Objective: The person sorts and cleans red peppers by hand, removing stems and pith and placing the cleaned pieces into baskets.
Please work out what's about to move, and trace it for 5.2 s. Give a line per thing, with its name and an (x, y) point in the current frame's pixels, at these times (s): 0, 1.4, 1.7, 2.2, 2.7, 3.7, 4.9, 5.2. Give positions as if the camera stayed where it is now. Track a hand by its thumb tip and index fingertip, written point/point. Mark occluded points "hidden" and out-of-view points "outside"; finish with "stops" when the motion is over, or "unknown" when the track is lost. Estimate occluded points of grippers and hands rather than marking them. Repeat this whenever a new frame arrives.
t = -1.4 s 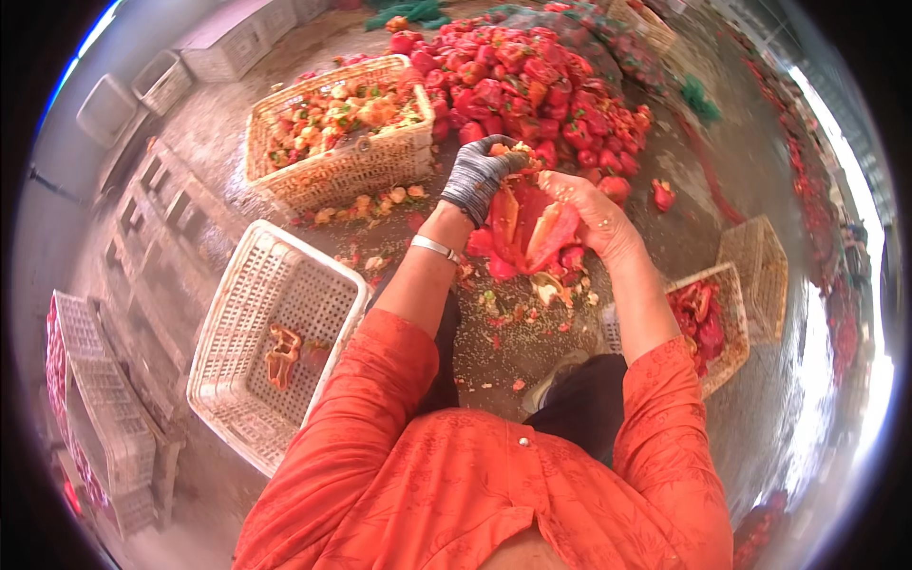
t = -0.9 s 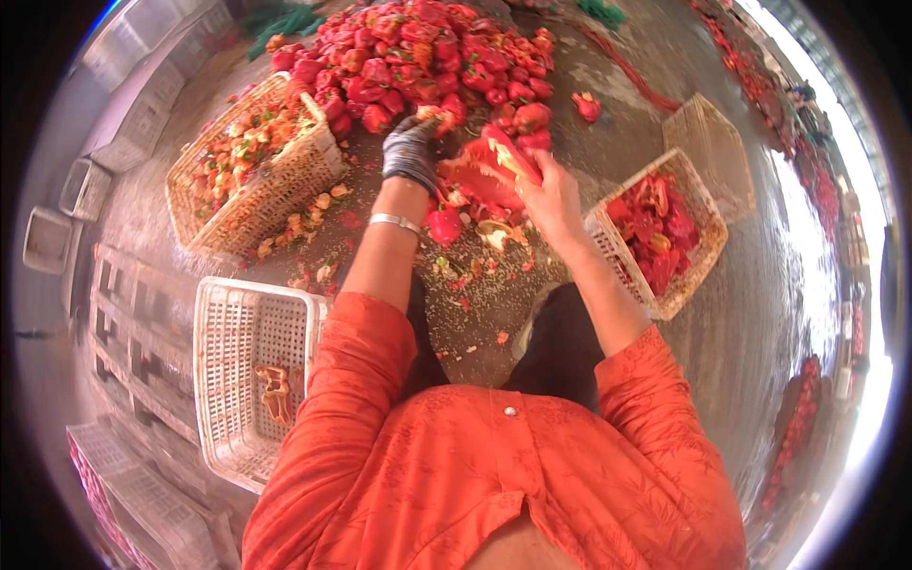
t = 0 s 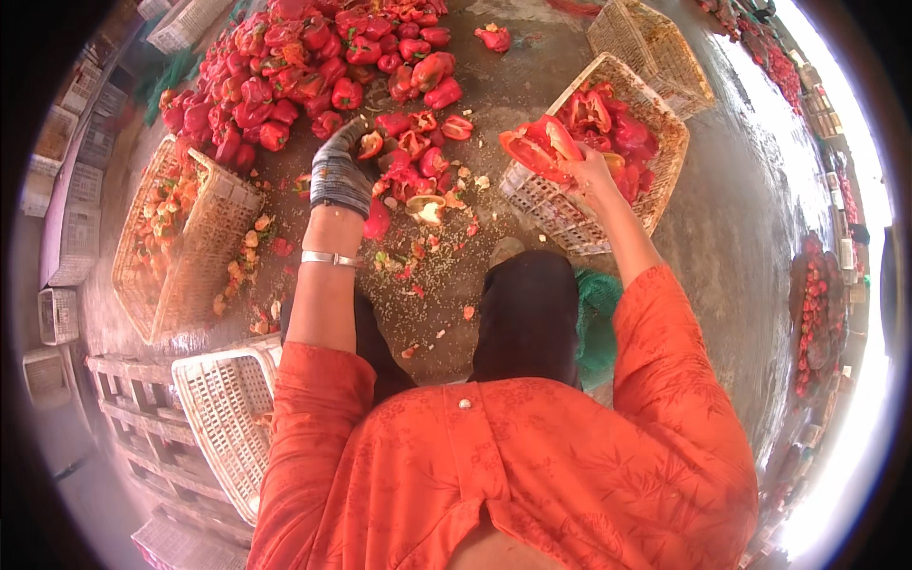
large red bell pepper: (400, 168) (400, 168) (400, 168) (400, 168) (400, 170) (466, 149) (416, 126) (411, 121)
small red bell pepper: (376, 219) (376, 219) (380, 217) (416, 228) stops
left hand: (359, 122)/(368, 123) (380, 208)/(361, 210) (387, 220)/(354, 218) (392, 196)/(370, 186) (393, 175)/(383, 159) (470, 144)/(457, 103) (395, 132)/(395, 116) (383, 134)/(387, 111)
right hand: (561, 163)/(560, 145) (522, 214)/(517, 210) (488, 230)/(483, 228) (478, 234)/(477, 235) (548, 270)/(547, 266) (476, 133)/(470, 130) (446, 100)/(442, 112) (444, 99)/(433, 113)

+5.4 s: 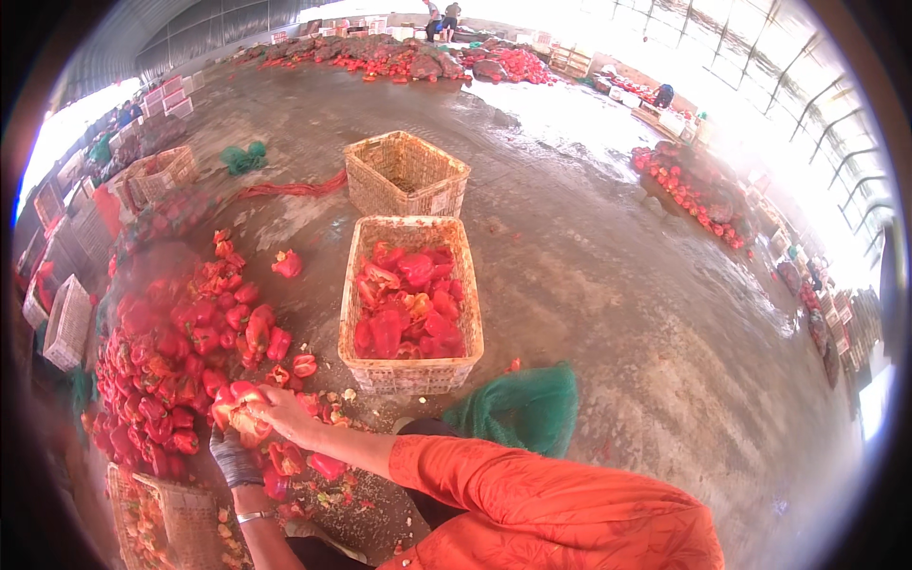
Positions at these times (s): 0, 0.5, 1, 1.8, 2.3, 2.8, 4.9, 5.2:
large red bell pepper: (242, 409) (250, 410) (251, 409) (255, 409) (256, 412) (249, 418) (235, 418) (236, 427)
left hand: (231, 424)/(224, 408) (235, 426)/(232, 412) (235, 424)/(228, 409) (254, 431)/(238, 409) (250, 433)/(239, 414) (244, 439)/(237, 419) (231, 427)/(210, 413) (225, 434)/(215, 419)
right hand: (250, 405)/(247, 399) (261, 411)/(252, 402) (270, 411)/(263, 414) (273, 413)/(263, 404) (270, 415)/(254, 396) (265, 419)/(251, 406) (251, 419)/(254, 420) (247, 419)/(250, 417)

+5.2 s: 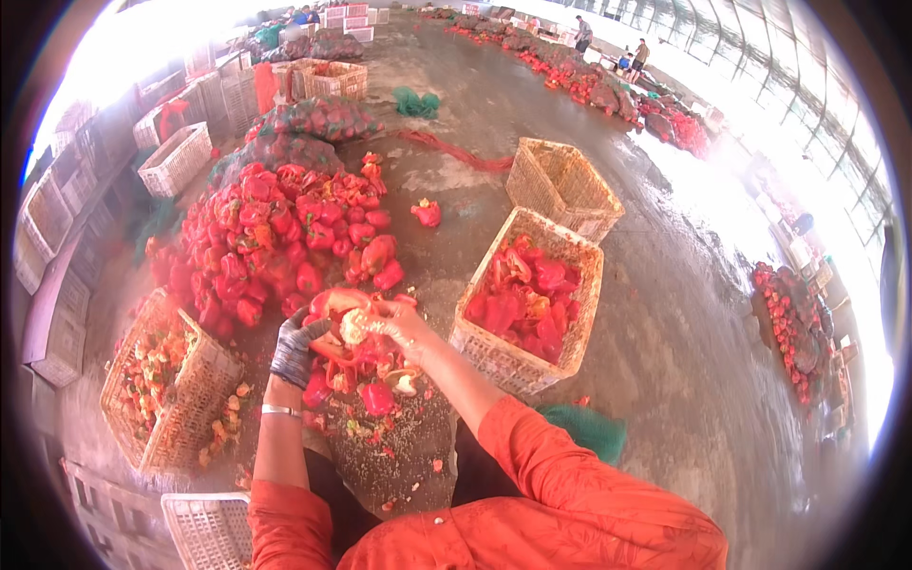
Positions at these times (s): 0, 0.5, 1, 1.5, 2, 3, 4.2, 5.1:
large red bell pepper: (342, 322) (340, 355) (355, 336) (354, 337) (355, 357) (358, 369) (351, 376) (270, 370)
pepper core with green stem: (355, 326) (356, 344) (361, 333) hidden hidden (352, 338) (359, 324) (134, 363)
left hand: (324, 323)/(317, 306) (336, 334)/(334, 317) (343, 325)/(324, 315) (344, 336)/(334, 316) (350, 345)/(342, 336) (347, 341)/(347, 336) (335, 331)/(339, 322) (235, 343)/(237, 346)
right hand: (358, 321)/(359, 321) (364, 327)/(363, 326) (354, 320)/(358, 321) (357, 340)/(365, 316) (356, 358)/(373, 340) (349, 354)/(355, 329) (365, 330)/(354, 300) (247, 357)/(240, 331)

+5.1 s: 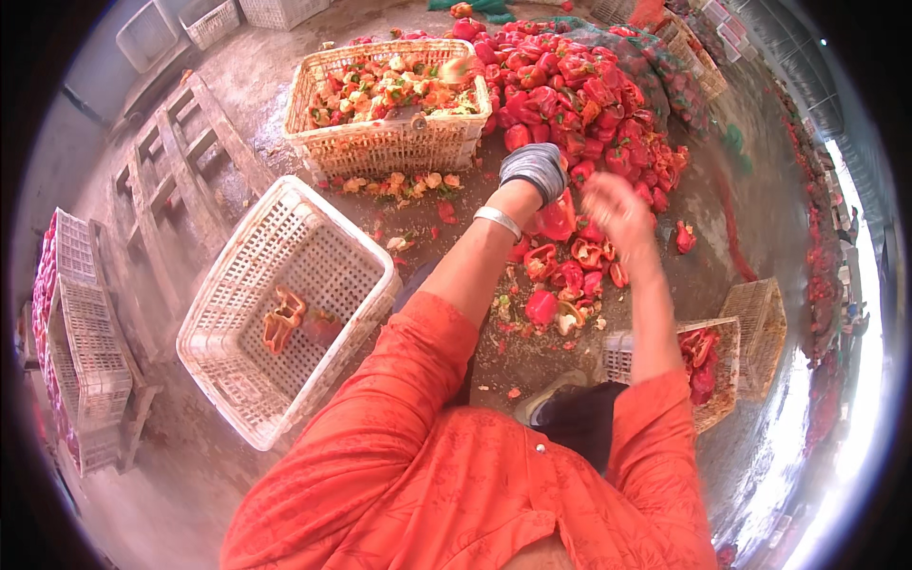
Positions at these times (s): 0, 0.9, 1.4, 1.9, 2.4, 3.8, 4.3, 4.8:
large red bell pepper: (553, 214) (665, 333) (709, 351) (677, 356) hidden hidden hidden hidden
small red bell pepper: (542, 306) (542, 306) (542, 306) (542, 306) (545, 300) (629, 288) stops
left hand: (562, 168)/(552, 169) (606, 213)/(596, 200) (621, 245)/(609, 230) (566, 293)/(555, 285) (547, 312)/(536, 287) (635, 268)/(641, 256) (624, 253)/(632, 247) (627, 254)/(627, 253)
right hand: (587, 199)/(593, 173) (675, 319)/(672, 317) (716, 366)/(709, 361) (640, 372)/(637, 364) (602, 364)/(596, 359) (640, 284)/(664, 262) (622, 280)/(645, 250) (629, 285)/(644, 255)

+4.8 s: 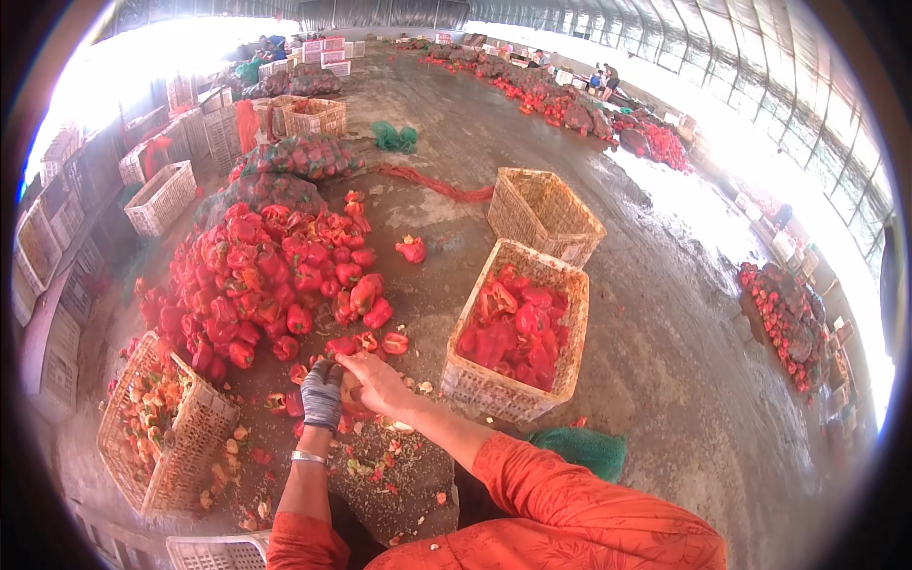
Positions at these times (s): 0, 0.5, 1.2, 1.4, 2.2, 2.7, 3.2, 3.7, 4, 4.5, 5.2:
small red bell pepper: (352, 393) (343, 398) (361, 406) (361, 408) (357, 416) (347, 418) (347, 418) (334, 398) (329, 394) (292, 356) (313, 346)
pale pepper core with stem: hidden hidden (354, 381) (353, 381) hidden hidden hidden (391, 332) (374, 343) (361, 386) hidden
left hand: (337, 368)/(338, 366) (322, 365)/(325, 365) (338, 369)/(339, 368) (337, 371)/(338, 370) (343, 376)/(345, 373) (335, 384)/(336, 375) (332, 386)/(337, 381) (316, 371)/(322, 362) (290, 367)/(297, 363) (257, 367)/(259, 368) (281, 387)/(272, 395)
right hand: (361, 384)/(341, 357) (349, 387)/(332, 359) (356, 388)/(346, 364) (355, 389)/(346, 366) (365, 394)/(363, 380) (354, 388)/(356, 374) (346, 390)/(354, 374) (395, 313)/(379, 322) (374, 320)/(364, 327) (348, 377)/(346, 381) (316, 390)/(315, 388)

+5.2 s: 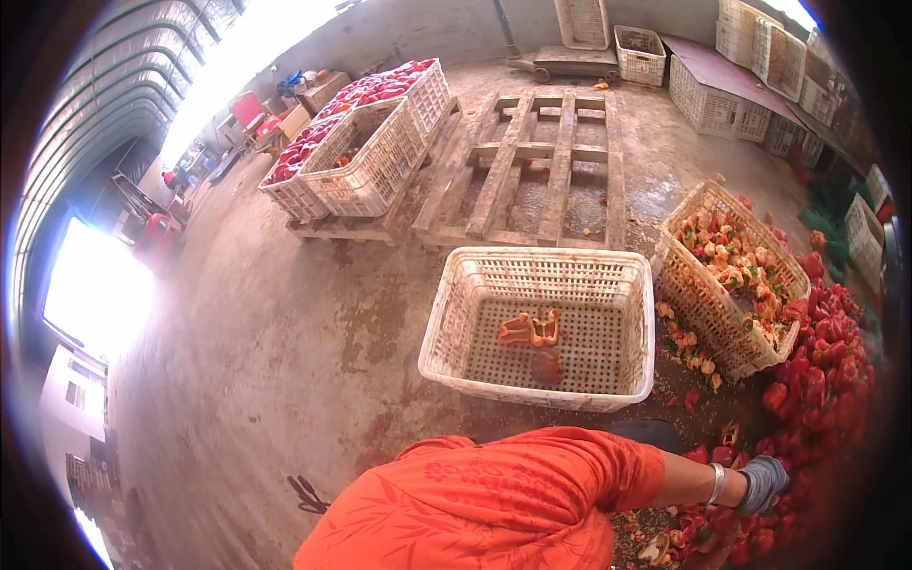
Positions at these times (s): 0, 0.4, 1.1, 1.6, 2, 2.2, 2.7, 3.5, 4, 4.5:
small red bell pepper: (762, 524) (754, 529) (739, 500) (728, 509) (733, 491) (746, 494) (747, 512) outside stops
pale pepper core with stem: hidden hidden hidden hidden hidden hidden outside outside (767, 452) hidden
left hand: (759, 505)/(759, 492) (780, 472)/(783, 468) (800, 461)/(786, 475) (773, 519)/(771, 520) (767, 499)/(770, 489) (781, 490)/(769, 493) (796, 478)/(783, 497) (770, 523)/(763, 518) (792, 422)/(782, 454) (735, 379)/(733, 390)
right hand: (733, 517)/(732, 509) (728, 544)/(729, 533) (742, 532)/(739, 526) (752, 538)/(749, 523) (730, 519)/(752, 520) (740, 529)/(751, 530) (744, 569)/(754, 550) unknown

